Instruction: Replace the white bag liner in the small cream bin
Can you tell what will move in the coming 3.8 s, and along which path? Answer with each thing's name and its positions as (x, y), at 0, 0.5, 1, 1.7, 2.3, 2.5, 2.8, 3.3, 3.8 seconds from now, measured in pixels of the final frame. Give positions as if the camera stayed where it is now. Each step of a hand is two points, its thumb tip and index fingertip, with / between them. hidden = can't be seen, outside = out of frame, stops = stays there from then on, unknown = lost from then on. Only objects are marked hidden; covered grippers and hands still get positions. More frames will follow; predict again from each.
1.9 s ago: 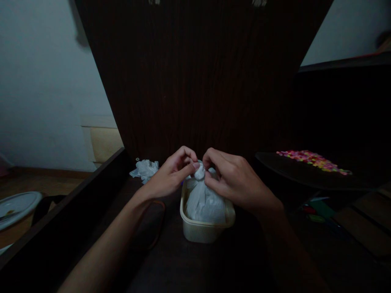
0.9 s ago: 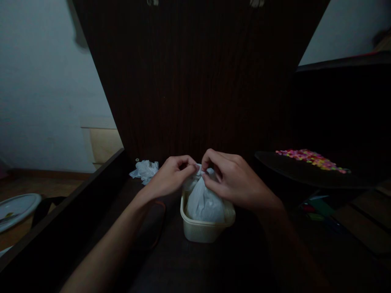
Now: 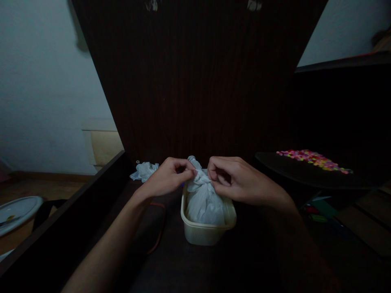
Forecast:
left hand: (196, 173)/(195, 179) (199, 178)/(196, 184) (199, 185)/(197, 189) (204, 177)/(202, 184) (199, 170)/(197, 178) (204, 172)/(200, 179) (198, 170)/(194, 175) (201, 167)/(195, 174) (195, 170)/(192, 176)
right hand: (215, 183)/(216, 182) (208, 184)/(212, 185) (218, 193)/(218, 191) (214, 185)/(211, 185) (221, 192)/(228, 190) (209, 188)/(210, 182) (221, 189)/(230, 200) (200, 200)/(204, 179) (227, 178)/(227, 183)

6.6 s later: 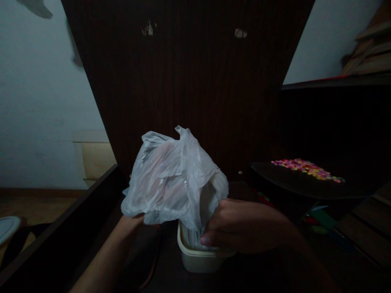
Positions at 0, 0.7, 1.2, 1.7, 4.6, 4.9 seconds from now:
white plastic bag liner: (180, 183) (190, 185) (187, 205) (187, 247) (197, 245) (197, 251)
small cream bin: (203, 252) (203, 252) (203, 252) hidden (202, 233) (201, 237)
right hand: (204, 242)/(235, 250) (254, 165)/(266, 161) (262, 178)/(264, 171) (211, 212)/(217, 205) (220, 256)/(209, 201) (220, 269)/(204, 221)

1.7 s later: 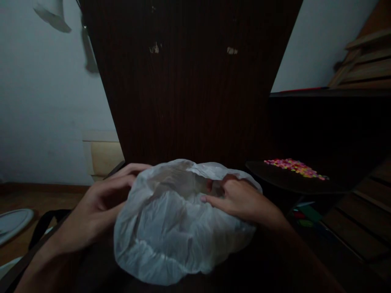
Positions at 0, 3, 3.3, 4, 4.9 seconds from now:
white plastic bag liner: (183, 220) (193, 228) (194, 234) (196, 237) (196, 242)
small cream bin: hidden (198, 220) (197, 223) (198, 224) (197, 229)
right hand: (203, 196)/(209, 193) (212, 236)/(204, 193) (212, 247)/(200, 210) (222, 244)/(208, 200) (197, 227)/(199, 228)

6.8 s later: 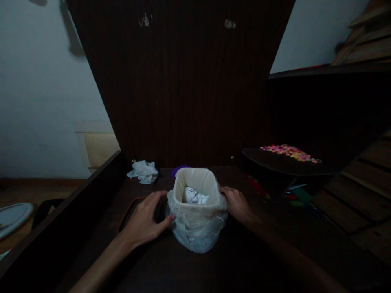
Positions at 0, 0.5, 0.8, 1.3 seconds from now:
left hand: (171, 214)/(170, 195) (168, 209)/(171, 195) (166, 223)/(170, 200) (176, 221)/(180, 210)
right hand: (223, 196)/(216, 196) (219, 187)/(213, 190) (217, 194)/(210, 190) (212, 214)/(208, 202)

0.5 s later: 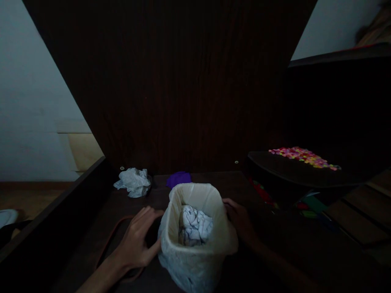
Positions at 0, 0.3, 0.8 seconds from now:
white plastic bag liner: (195, 240) (196, 239) (195, 230)
left hand: (162, 234)/(166, 215) (158, 255)/(164, 222) (171, 249)/(177, 234)
right hand: (224, 202)/(215, 204) (222, 212)/(213, 205) (216, 238)/(210, 221)

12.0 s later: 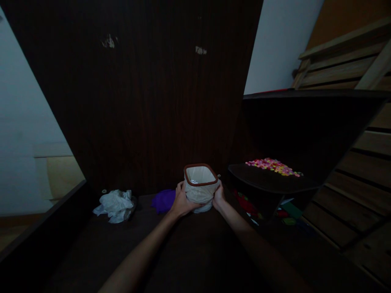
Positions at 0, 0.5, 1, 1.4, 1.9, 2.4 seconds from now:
left hand: (203, 206)/(191, 180) (186, 205)/(170, 182) (151, 251)/(156, 237) (151, 272)/(159, 238) stops
right hand: (215, 175)/(209, 175) (235, 169)/(229, 171) (183, 241)/(177, 235) (182, 257)/(176, 235) (181, 266)/(175, 238) (180, 266)/(175, 237)

